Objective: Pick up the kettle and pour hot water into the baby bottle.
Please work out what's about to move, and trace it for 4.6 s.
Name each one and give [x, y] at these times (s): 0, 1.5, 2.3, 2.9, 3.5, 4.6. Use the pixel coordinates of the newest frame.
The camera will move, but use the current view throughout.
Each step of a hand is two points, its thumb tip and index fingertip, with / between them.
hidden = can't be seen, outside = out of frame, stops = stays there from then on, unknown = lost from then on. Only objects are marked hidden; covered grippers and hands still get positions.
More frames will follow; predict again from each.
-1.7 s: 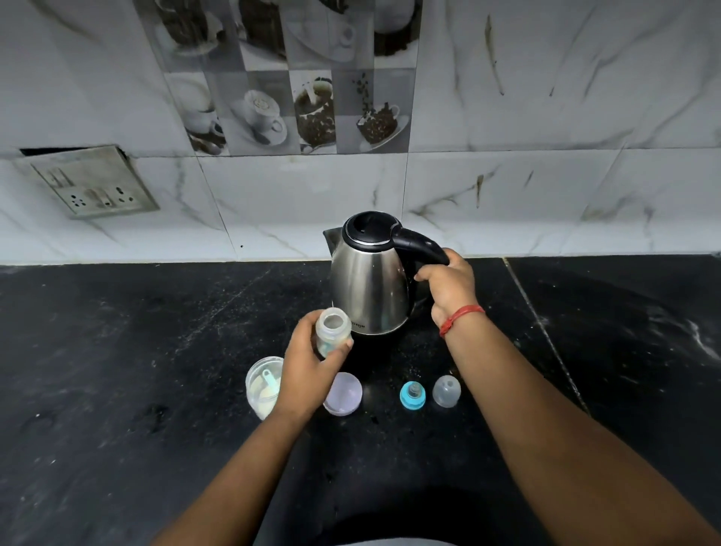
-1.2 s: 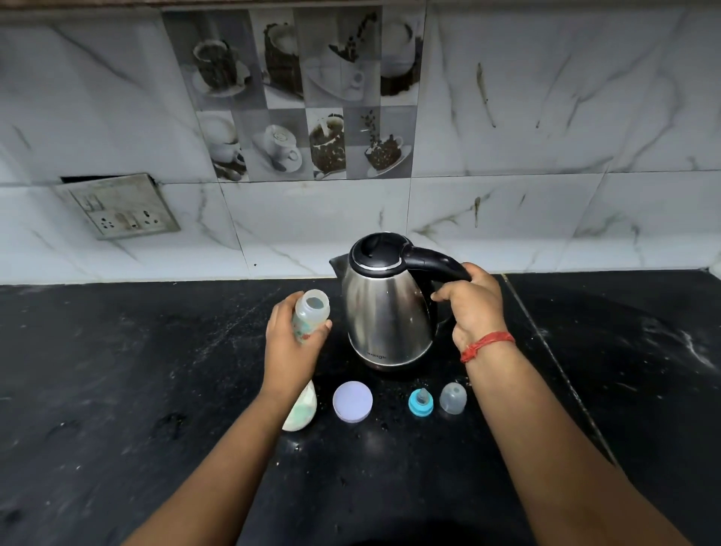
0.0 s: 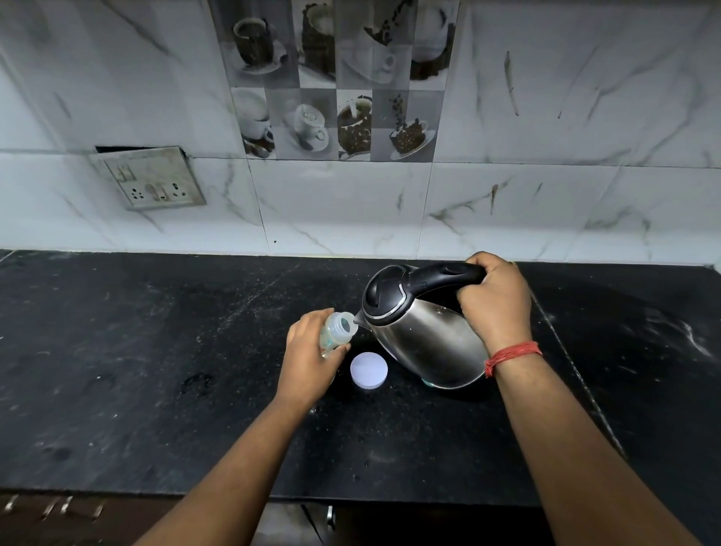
steel electric kettle: [426, 326] [423, 282] [420, 265] [422, 257] [421, 253] [419, 269]
clear baby bottle: [337, 332] [352, 318] [352, 310] [352, 304] [352, 302] [351, 298]
left hand: [344, 346]/[335, 313] [362, 330]/[350, 302] [364, 322]/[351, 294] [365, 317]/[353, 289] [364, 313]/[351, 286] [364, 308]/[353, 284]
right hand: [472, 300]/[458, 280] [467, 248]/[444, 225] [466, 228]/[442, 209] [468, 220]/[444, 204] [466, 215]/[442, 200] [478, 252]/[461, 235]

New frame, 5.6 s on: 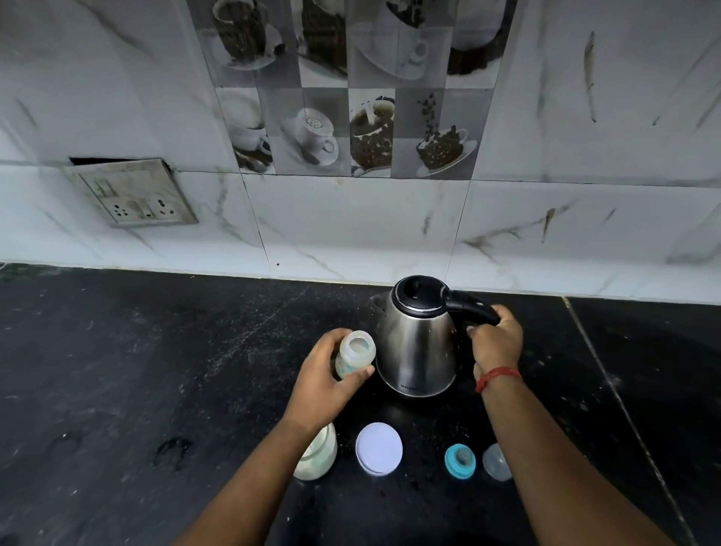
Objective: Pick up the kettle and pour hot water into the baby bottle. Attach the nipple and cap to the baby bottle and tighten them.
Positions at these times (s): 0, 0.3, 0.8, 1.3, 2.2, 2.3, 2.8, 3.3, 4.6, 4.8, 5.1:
steel electric kettle: [419, 338] [430, 353] [433, 382] stops
clear baby bottle: [355, 353] [364, 359] [374, 379] [390, 404] [399, 421] [400, 422] [397, 426] [394, 422] [399, 415] [397, 415] [393, 408]
blue ring with nipple: [460, 460] [460, 460] [460, 460] [454, 459] [448, 399] [447, 389] [414, 400] [410, 392] [414, 386] [415, 387] [408, 381]
left hand: [371, 367]/[356, 336] [379, 373]/[367, 342] [391, 396]/[377, 361] [406, 423]/[395, 385] [416, 443]/[406, 402] [417, 443]/[407, 402] [418, 439]/[410, 394] [419, 434]/[409, 386] [422, 425]/[412, 374] [419, 422]/[414, 374] [410, 417]/[404, 369]
right hand: [472, 334]/[474, 314] [480, 344]/[484, 321] [487, 375]/[489, 362] [446, 462]/[459, 404] [439, 418]/[476, 361] [437, 410]/[477, 354] [408, 424]/[436, 350] [419, 420]/[429, 355] [421, 412]/[432, 350] [398, 414]/[422, 346] [398, 405]/[413, 349]

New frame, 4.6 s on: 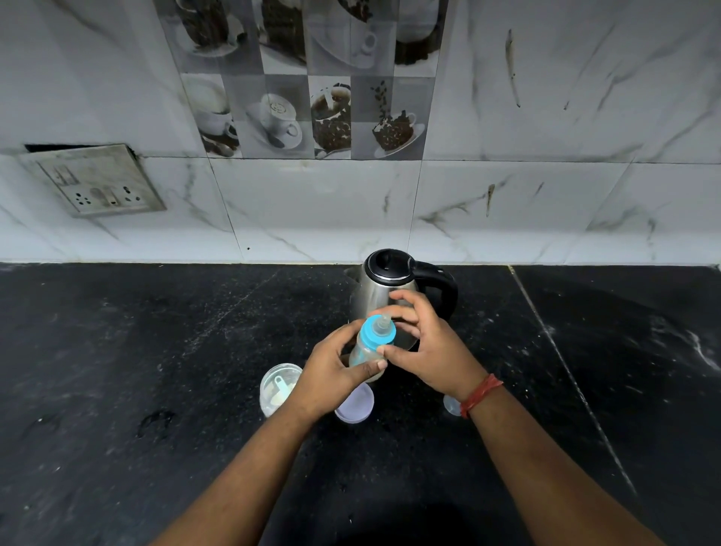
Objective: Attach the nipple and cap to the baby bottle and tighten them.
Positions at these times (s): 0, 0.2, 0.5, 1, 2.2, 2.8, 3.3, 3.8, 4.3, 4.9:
right hand: [385, 349]/[392, 298] [366, 351]/[384, 294] [365, 343]/[376, 296] [352, 346]/[375, 314] [388, 356]/[368, 320] [354, 357]/[384, 330] [382, 352]/[382, 303] [383, 350]/[391, 291] [384, 352]/[389, 291] [390, 356]/[390, 302]

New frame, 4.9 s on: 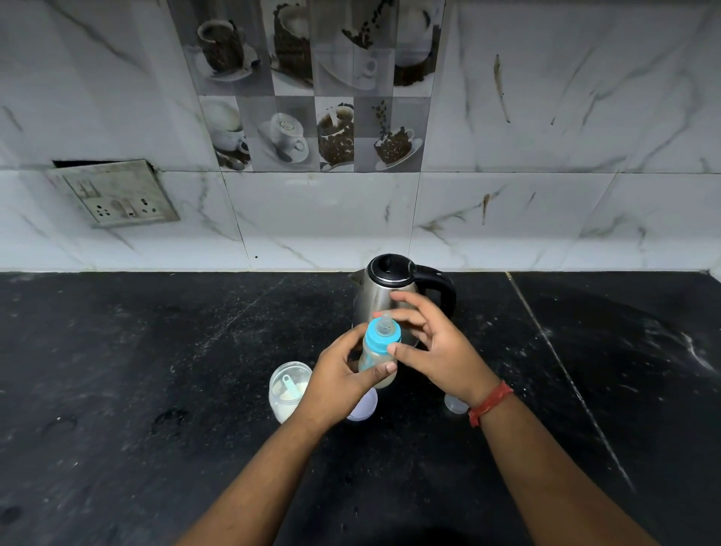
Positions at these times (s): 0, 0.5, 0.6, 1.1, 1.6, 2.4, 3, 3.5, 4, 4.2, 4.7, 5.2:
clear baby bottle: [376, 360] [379, 381] [379, 382] [391, 400] [408, 438] [407, 445] [386, 393] [376, 380] [366, 381] [361, 382] [363, 369] [366, 361]
blue ring with nipple: [383, 333] [387, 351] [387, 350] [398, 364] [415, 387] [414, 393] [396, 356] [388, 345] [376, 351] [372, 355] [372, 342] [378, 340]
clear bottle cap: [455, 403] [455, 403] [455, 403] [455, 403] [455, 403] [455, 403] [455, 403] [455, 403] [455, 403] [455, 403] [443, 374] [393, 311]
left hand: [392, 363]/[383, 324] [396, 381]/[385, 338] [396, 382]/[385, 339] [413, 397]/[398, 347] [418, 429]/[416, 381] [422, 432]/[427, 385] [402, 394]/[388, 339] [383, 385]/[380, 342] [388, 382]/[372, 347] [382, 383]/[369, 349] [380, 371]/[367, 336] [389, 363]/[376, 329]
right hand: [391, 349]/[392, 299] [379, 365]/[383, 317] [374, 369]/[384, 317] [394, 382]/[398, 324] [408, 406]/[378, 373] [408, 417]/[368, 382] [379, 370]/[376, 339] [370, 357]/[380, 332] [414, 353]/[416, 338] [439, 389]/[444, 364] [439, 378]/[438, 356] [395, 328]/[381, 290]

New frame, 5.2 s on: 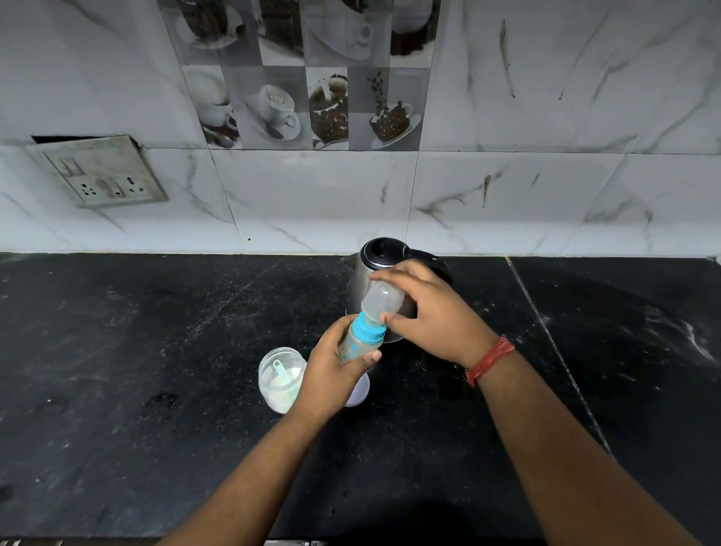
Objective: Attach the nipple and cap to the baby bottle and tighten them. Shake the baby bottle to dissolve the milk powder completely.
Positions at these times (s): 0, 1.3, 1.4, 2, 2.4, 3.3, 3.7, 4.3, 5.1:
clear baby bottle: [356, 349] [368, 350] [368, 345] [379, 338] [421, 303] [452, 270] [424, 305] stops
blue ring with nipple: [368, 328] [374, 315] [375, 311] [389, 300] [444, 265] [496, 254] [439, 271] stops
clear bottle cap: [382, 299] [377, 293] [376, 288] [389, 279] [453, 245] [519, 247] [450, 254] [455, 259] [452, 260]
left hand: [380, 351]/[367, 316] [378, 339]/[379, 314] [380, 333]/[380, 309] [380, 309]/[391, 300] [365, 304]/[349, 262] [363, 292]/[344, 245] [364, 294]/[343, 247] [362, 293]/[339, 247] [363, 292]/[337, 247]
right hand: [386, 316]/[371, 276] [384, 320]/[363, 265] [387, 321]/[380, 255] [372, 326]/[391, 251] [423, 290]/[459, 224] [456, 266]/[518, 230] [424, 283]/[460, 228] [426, 290]/[462, 237] [425, 289]/[459, 239]

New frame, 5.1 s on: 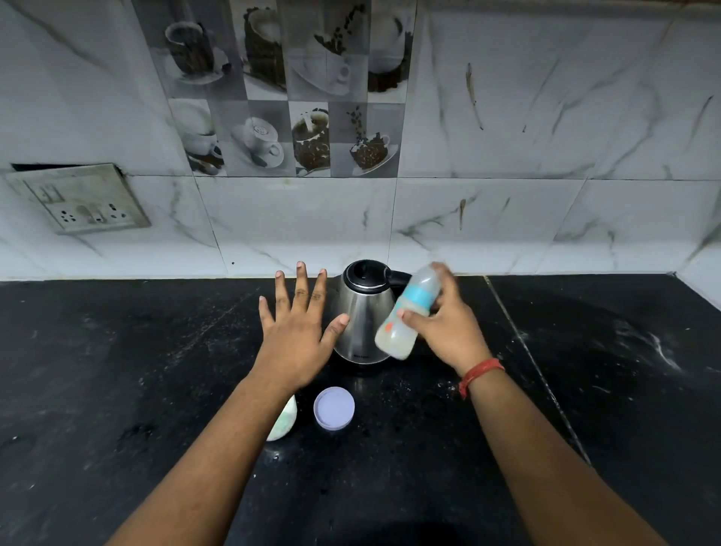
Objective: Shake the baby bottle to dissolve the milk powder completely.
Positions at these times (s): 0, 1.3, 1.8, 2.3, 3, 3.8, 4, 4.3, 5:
clear baby bottle: [402, 330] [414, 291] [408, 294] [388, 325] [419, 291] [421, 280] [403, 302] [414, 290] [396, 314]
blue ring with nipple: [419, 296] [445, 264] [440, 267] [403, 291] [453, 273] [457, 262] [426, 270] [444, 263] [413, 279]
clear bottle cap: [427, 280] [461, 250] [457, 253] [410, 272] [472, 265] [478, 252] [438, 255] [460, 250] [421, 262]
left hand: [345, 313]/[319, 269] [347, 306]/[324, 263] [349, 299]/[325, 257] [349, 296]/[323, 257] [347, 299]/[322, 259] stops
right hand: [405, 309]/[436, 260] [417, 281]/[464, 236] [416, 279]/[464, 237] [387, 306]/[418, 251] [427, 284]/[475, 248] [426, 274]/[478, 238] [408, 284]/[444, 240] [425, 270]/[466, 235] [402, 287]/[429, 241]

